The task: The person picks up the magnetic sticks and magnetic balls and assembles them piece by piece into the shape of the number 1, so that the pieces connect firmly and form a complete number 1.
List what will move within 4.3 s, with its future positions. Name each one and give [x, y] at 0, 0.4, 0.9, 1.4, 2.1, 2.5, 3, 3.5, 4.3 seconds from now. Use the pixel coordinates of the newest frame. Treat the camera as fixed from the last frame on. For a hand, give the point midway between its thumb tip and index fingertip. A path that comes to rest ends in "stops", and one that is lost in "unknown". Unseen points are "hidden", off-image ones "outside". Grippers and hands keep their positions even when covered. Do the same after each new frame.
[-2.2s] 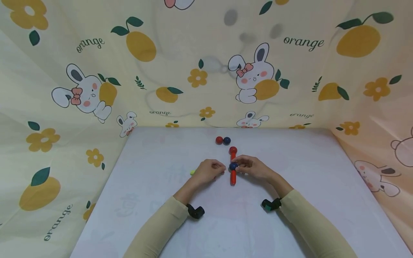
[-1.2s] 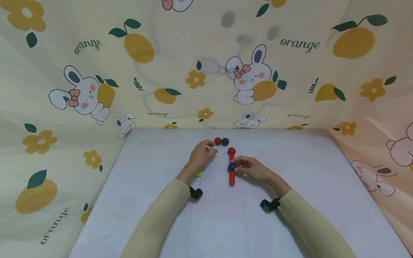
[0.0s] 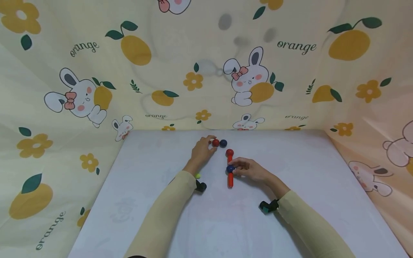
red magnetic ball: [216, 143] [215, 142] [214, 143] [214, 144] [217, 152] [218, 160] [219, 169] [219, 176] [222, 186]
left hand: [220, 143] [220, 143] [218, 143] [218, 145] [221, 153] [222, 160] [223, 169] [224, 176] [227, 187]

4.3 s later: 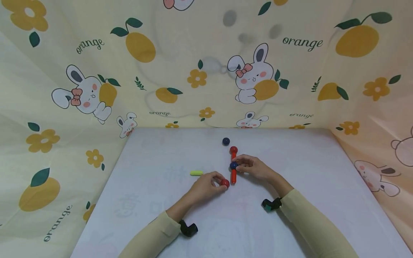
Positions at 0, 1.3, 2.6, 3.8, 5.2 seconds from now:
red magnetic ball: [225, 183] [232, 189] [234, 187] [233, 185] [233, 182]

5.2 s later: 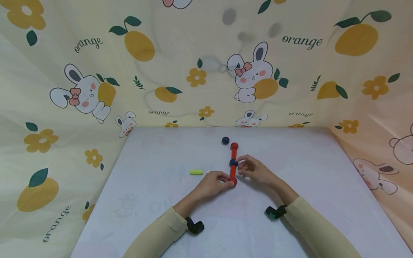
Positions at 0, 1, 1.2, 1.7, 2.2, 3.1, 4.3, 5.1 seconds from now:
yellow-green magnetic stick: [196, 172] [196, 172] [196, 172] [196, 172] [196, 172] [196, 172] [201, 173] [217, 182]
left hand: [236, 182] [236, 179] [237, 179] [236, 178] [221, 173] [204, 171] [206, 174] [221, 181]
right hand: [241, 167] [240, 175] [239, 176] [237, 178] [238, 178] [239, 176] stops

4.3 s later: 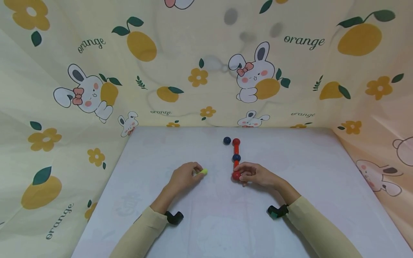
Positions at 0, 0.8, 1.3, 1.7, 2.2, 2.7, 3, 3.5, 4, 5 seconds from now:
yellow-green magnetic stick: [202, 173] [218, 182] [227, 187] [231, 187] [235, 187] stops
left hand: [207, 173] [222, 181] [231, 185] [235, 185] [238, 186] [239, 186] [238, 186] [238, 186] [239, 186] [228, 161]

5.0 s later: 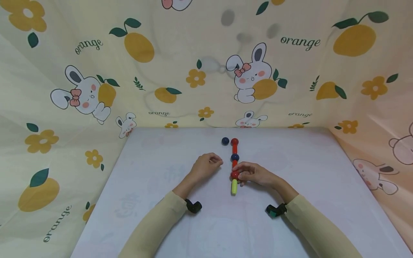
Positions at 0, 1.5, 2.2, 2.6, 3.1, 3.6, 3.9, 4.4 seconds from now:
dark blue magnetic ball: [225, 141] [225, 141] [225, 141] [224, 141] [221, 142] [222, 146] [221, 149] [220, 155]
left hand: [226, 162] [227, 142] [230, 141] [229, 141] [226, 143] [226, 146] [225, 149] [224, 155]

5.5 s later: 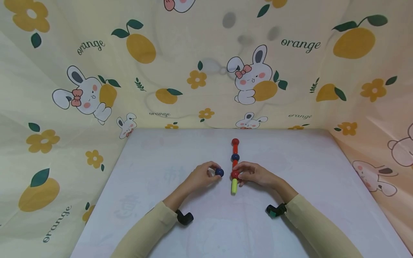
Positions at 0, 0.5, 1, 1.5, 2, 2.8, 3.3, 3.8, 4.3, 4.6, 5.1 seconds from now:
dark blue magnetic ball: [219, 172] [220, 179] [222, 186] [223, 190] [225, 192] [230, 196] [231, 197] stops
left hand: [224, 173] [225, 180] [227, 187] [227, 191] [229, 194] [233, 198] [234, 198] stops

